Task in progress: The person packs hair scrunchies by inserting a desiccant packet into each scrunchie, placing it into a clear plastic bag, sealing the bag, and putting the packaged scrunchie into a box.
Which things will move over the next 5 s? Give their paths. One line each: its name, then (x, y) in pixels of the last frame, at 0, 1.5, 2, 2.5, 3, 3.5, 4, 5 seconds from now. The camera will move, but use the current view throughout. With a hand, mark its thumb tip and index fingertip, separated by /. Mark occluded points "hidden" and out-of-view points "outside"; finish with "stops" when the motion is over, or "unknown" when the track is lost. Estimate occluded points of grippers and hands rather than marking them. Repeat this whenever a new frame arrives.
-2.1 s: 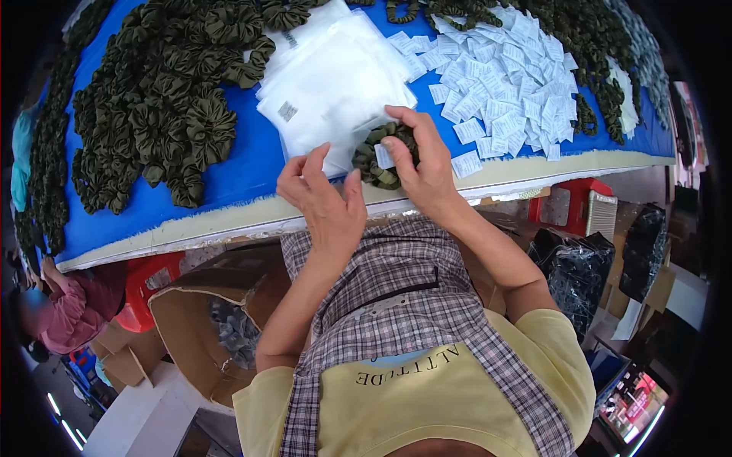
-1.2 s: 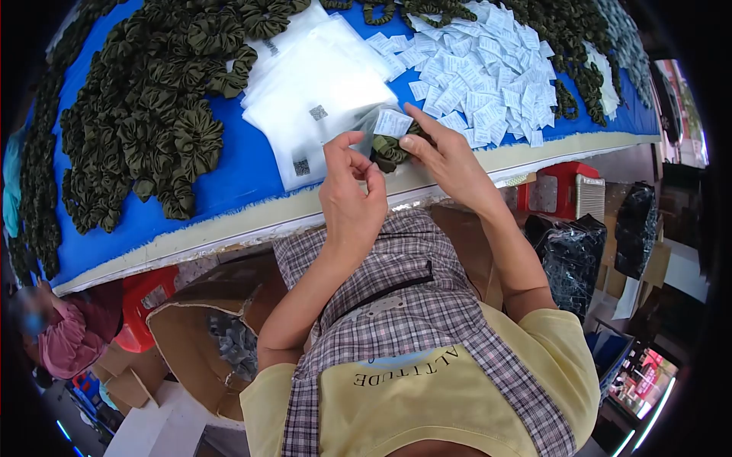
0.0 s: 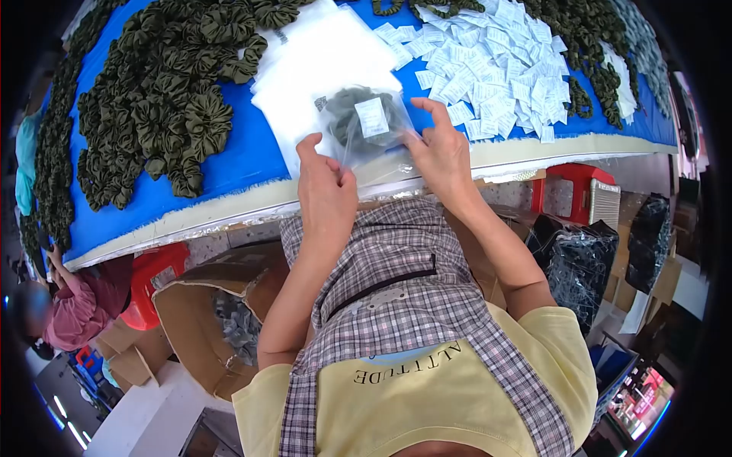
olive green scrunchie set: (364, 121) (392, 150) (391, 57) (369, 136) (370, 139) (368, 151) (367, 144) hidden
white desiccant packet: (372, 118) (405, 154) (397, 147) (390, 139) (392, 141) (383, 158) (380, 155) hidden
clear plastic bag: (366, 131) (395, 161) (391, 57) (375, 145) (375, 147) (370, 151) (360, 144) hidden
left hand: (342, 175)/(319, 145) (349, 208)/(358, 201) (331, 49)/(330, 48) (336, 163)/(334, 161) (335, 163)/(332, 158) (334, 163)/(328, 157) (371, 162)/(340, 136) (216, 171)/(201, 145)
right hand: (405, 139)/(416, 104) (455, 194)/(440, 196) (442, 64)/(445, 70) (425, 151)/(423, 155) (427, 143)/(423, 152) (411, 147)/(411, 152) (381, 186)/(394, 141) (463, 107)/(460, 100)

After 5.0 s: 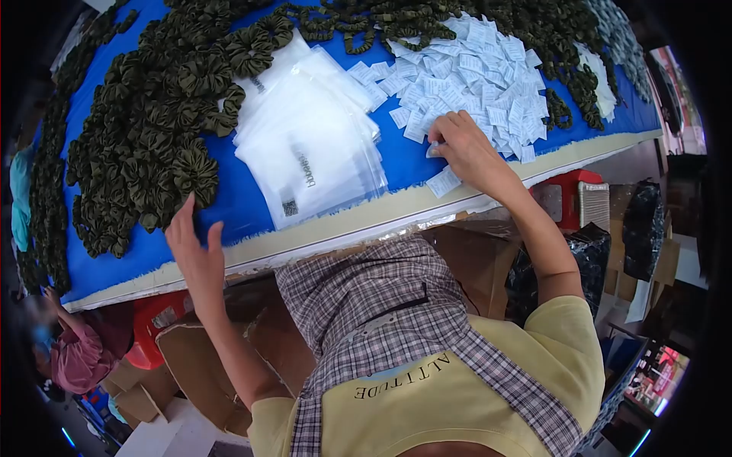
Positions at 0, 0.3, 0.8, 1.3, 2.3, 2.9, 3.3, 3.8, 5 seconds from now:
olive green scrunchie set: (192, 174) (194, 172) (319, 177) (388, 197) (361, 182) (353, 173) (340, 154) (325, 158) (354, 184)
white desiccant packet: (436, 149) (405, 28) (352, 173) (397, 197) (360, 182) (351, 170) (342, 154) (332, 156) (357, 177)
clear plastic bag: hidden hidden hidden (314, 168) (308, 167) (318, 160) (322, 156) (326, 169) (364, 197)
left hand: (208, 227)/(191, 203) (207, 194)/(192, 175) (279, 185)/(284, 161) (365, 203)/(352, 180) (329, 172)/(328, 173) (327, 212)/(312, 182) (343, 204)/(318, 166) (339, 222)/(302, 193) (341, 248)/(339, 243)
right hand: (440, 142)/(436, 136) (411, 16)/(411, 10) (364, 170)/(348, 137) (392, 188)/(384, 162) (363, 171)/(359, 146) (359, 173)/(365, 141) (363, 166)/(374, 133) (373, 178)/(375, 144) (576, 229)/(572, 228)

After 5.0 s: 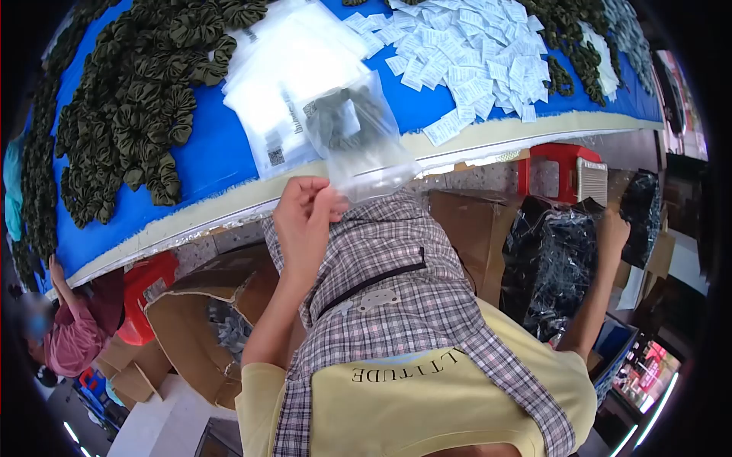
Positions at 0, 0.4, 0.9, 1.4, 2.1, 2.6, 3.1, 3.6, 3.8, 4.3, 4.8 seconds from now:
white desiccant packet: (350, 119) (349, 119) (351, 130) (351, 134) (357, 138) hidden hidden hidden hidden hidden hidden
clear plastic bag: (357, 137) (355, 135) (356, 136) (345, 132) (344, 131) (337, 122) hidden hidden hidden hidden hidden
white desiccant packet: hidden hidden hidden hidden hidden (449, 136) (442, 136) outside outside outside hidden
left hand: (331, 193)/(330, 188) (324, 183)/(330, 177) (327, 179)/(330, 178) (316, 174)/(315, 176) (331, 170)/(312, 140) (348, 150)/(318, 100) (172, 301)/(152, 289) (303, 143)/(296, 103) (292, 122)/(285, 91) outside outside
right hand: (578, 194)/(574, 193) (427, 139)/(419, 138) (408, 146)/(405, 150) (401, 129)/(404, 139) (385, 143)/(384, 116) (374, 164)/(374, 121) (445, 138)/(446, 133) outside outside outside outside

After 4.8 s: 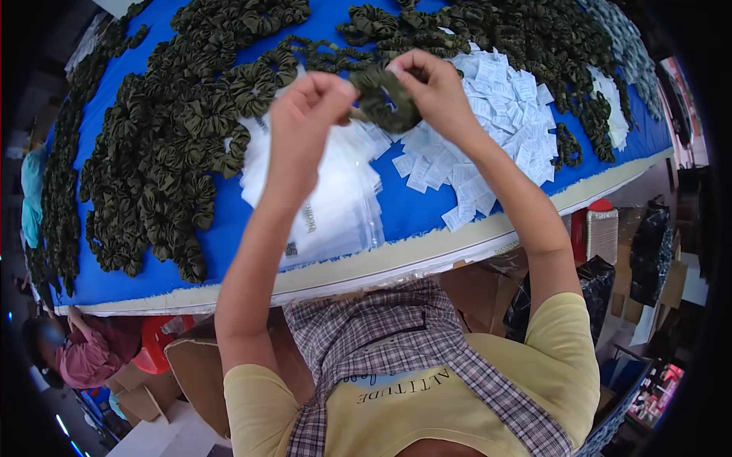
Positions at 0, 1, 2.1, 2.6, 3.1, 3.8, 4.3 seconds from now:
olive green scrunchie set: (384, 99) (365, 207) (346, 230) (353, 212) (338, 197) (342, 211) (343, 218)
clear plastic bag: (332, 209) (318, 218) (309, 209) (322, 203) (338, 202) (351, 221) (349, 223)
left hand: (334, 88)/(336, 88) (336, 223)/(333, 214) (320, 247)/(306, 232) (349, 247)/(332, 220) (341, 260)/(316, 232) (348, 281)/(326, 252) (342, 280)/(340, 274)
right hand: (394, 76)/(391, 76) (369, 187)/(365, 173) (350, 213)/(340, 185) (359, 202)/(369, 169) (367, 213)/(387, 184) (396, 232)/(406, 228) (358, 290)/(355, 293)

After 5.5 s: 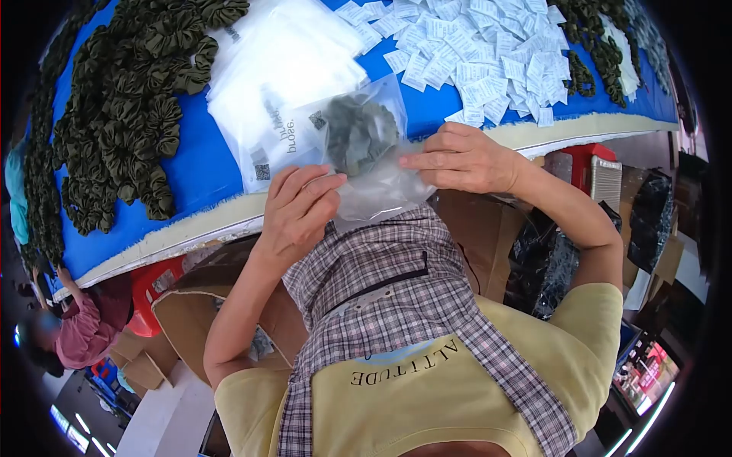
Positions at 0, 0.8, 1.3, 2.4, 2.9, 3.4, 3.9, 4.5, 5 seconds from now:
clear plastic bag: (366, 151) (353, 142) (349, 133) hidden hidden hidden hidden hidden hidden
olive green scrunchie set: hidden hidden hidden (148, 178) (209, 150) (352, 185) (359, 120) (341, 147) (348, 124)
white desiccant packet: hidden hidden hidden outside (249, 89) (355, 176) (365, 101) (360, 98) (355, 95)
clear plastic bag: hidden hidden hidden (296, 126) (296, 126) (296, 126) (284, 125) (270, 120) (292, 104)
left hand: (332, 197)/(333, 198) (319, 175)/(319, 171) (364, 165)/(342, 121) (161, 191)/(142, 185) (166, 178)/(184, 152) (354, 189)/(324, 158) (321, 141)/(315, 134) (317, 136)/(308, 133) (339, 166)/(314, 132)
right hand: (425, 171)/(427, 171) (408, 140)/(409, 137) (377, 189)/(378, 135) outside (251, 76)/(233, 59) (355, 171)/(347, 159) (370, 101)/(372, 96) (332, 119)/(317, 95) (355, 104)/(356, 75)

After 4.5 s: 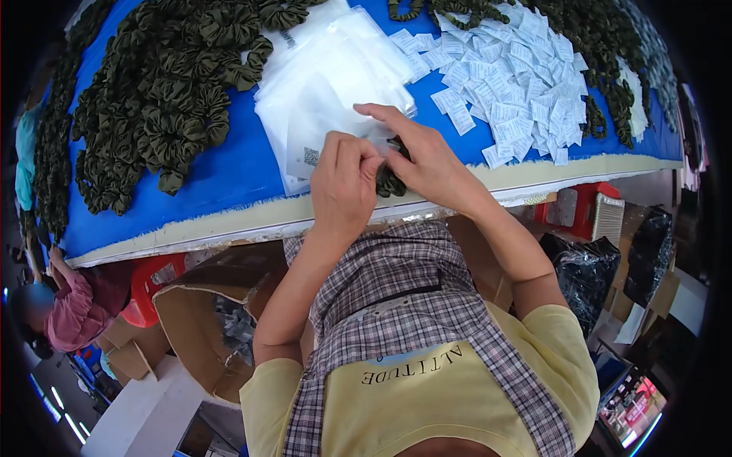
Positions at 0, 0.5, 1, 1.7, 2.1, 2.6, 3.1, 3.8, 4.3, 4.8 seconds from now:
olive green scrunchie set: (392, 167) (399, 147) (357, 131) (349, 129) (354, 133) (365, 140) (370, 154) (381, 167) (386, 101) (376, 173)
white desiccant packet: (412, 124) (408, 121) (386, 120) (367, 117) (370, 122) (380, 128) (385, 140) (398, 154) (394, 157) (390, 161)
clear plastic bag: (332, 131) (352, 120) (352, 133) (351, 136) (362, 142) (371, 147) (375, 159) (391, 183) (388, 88) (386, 181)
left hand: (371, 154)/(364, 149) (383, 184)/(369, 149) (385, 192)/(353, 151) (347, 183)/(314, 155) (353, 200)/(342, 181) (357, 206)/(360, 196) (356, 199)/(364, 200) (346, 224)/(350, 220) (316, 99)/(317, 95) (342, 209)/(343, 212)
right hand: (387, 140)/(376, 116) (408, 129)/(411, 103) (393, 138)/(413, 105) (393, 124)/(401, 111) (412, 163)/(414, 139) (373, 207)/(368, 203) (378, 225)/(380, 227) (510, 222)/(509, 215) (463, 94)/(463, 98) (443, 191)/(441, 192)

